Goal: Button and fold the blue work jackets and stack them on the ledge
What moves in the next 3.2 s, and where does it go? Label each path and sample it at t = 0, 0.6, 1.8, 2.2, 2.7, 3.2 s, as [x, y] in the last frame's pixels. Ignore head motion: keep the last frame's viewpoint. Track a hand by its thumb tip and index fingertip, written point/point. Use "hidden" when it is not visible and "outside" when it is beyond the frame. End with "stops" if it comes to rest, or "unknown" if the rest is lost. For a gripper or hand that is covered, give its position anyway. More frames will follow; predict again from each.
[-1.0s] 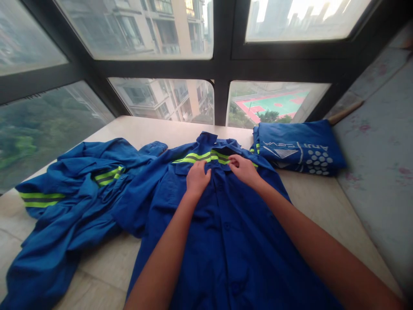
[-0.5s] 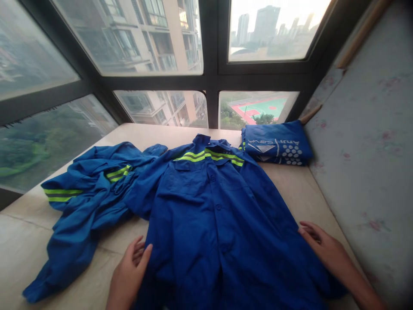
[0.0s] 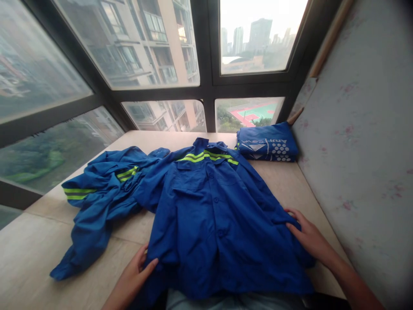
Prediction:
left hand: [159, 257]/[154, 242] [145, 266]/[141, 257] [144, 250]/[140, 238] [139, 251]/[132, 231] [140, 260]/[132, 236] [128, 264]/[122, 241]
right hand: [288, 222]/[283, 211] [302, 241]/[299, 231] [320, 222]/[302, 207] [301, 263]/[287, 222] [307, 294]/[288, 260] [301, 247]/[293, 233]

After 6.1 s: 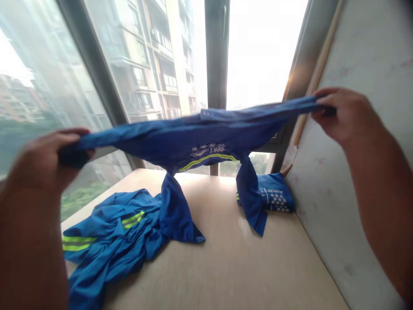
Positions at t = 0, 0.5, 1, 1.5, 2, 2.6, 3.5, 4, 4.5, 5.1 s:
blue work jacket with yellow reflective stripes: [208, 138] [219, 230] [221, 241] [221, 241] [219, 236] [214, 226] [216, 235] [216, 235] [216, 235] [217, 228]
right hand: [316, 101]/[308, 95] [303, 248]/[300, 244] [315, 283]/[312, 280] [231, 276]/[226, 257] [233, 282]/[228, 262] [233, 278]/[227, 260] [246, 259]/[242, 249] [279, 280]/[281, 262] [301, 275]/[300, 275] [279, 201]/[277, 199]

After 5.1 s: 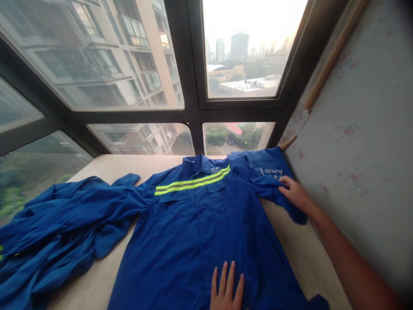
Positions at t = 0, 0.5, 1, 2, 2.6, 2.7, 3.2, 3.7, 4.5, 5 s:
blue work jacket with yellow reflective stripes: [200, 234] [193, 238] [195, 238] [201, 241] [201, 244] [202, 245] [203, 235] [202, 224] [200, 232] [198, 238]
left hand: [245, 299]/[244, 276] [246, 303]/[245, 284] [203, 247]/[210, 242] [221, 291]/[221, 273] outside/[252, 288] outside/[257, 299] [214, 200]/[211, 195] unknown
right hand: [278, 187]/[275, 183] [282, 99]/[287, 99] [209, 295]/[203, 272] [254, 183]/[255, 180] [289, 306]/[284, 285] outside/[290, 298] [268, 211]/[263, 209] [248, 183]/[246, 179] [256, 183]/[252, 179] [270, 256]/[263, 241]

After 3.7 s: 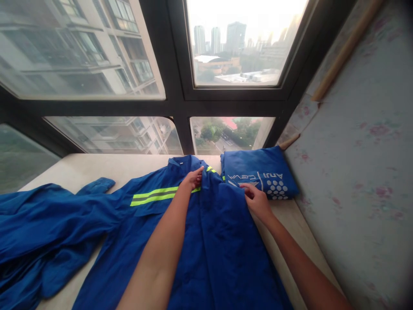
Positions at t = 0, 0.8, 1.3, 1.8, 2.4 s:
right hand: [242, 192]/[240, 187] [252, 193]/[247, 187] [269, 288]/[261, 267] [249, 308]/[242, 280] outside/[243, 292]

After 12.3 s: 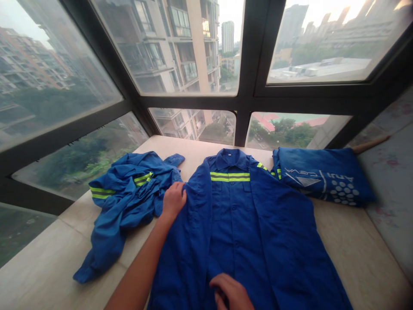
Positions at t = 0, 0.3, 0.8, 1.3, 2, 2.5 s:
blue work jacket with yellow reflective stripes: [236, 231] [234, 227] [229, 217] stops
left hand: [185, 192]/[187, 185] [185, 185]/[188, 181] [178, 185]/[177, 186] [169, 189]/[172, 186] [195, 213]/[196, 199] [201, 243]/[204, 224]
right hand: [219, 293]/[209, 283] [219, 216]/[214, 213] [202, 160]/[205, 159] [202, 175]/[203, 168] [196, 175]/[197, 169] [235, 214]/[231, 199]

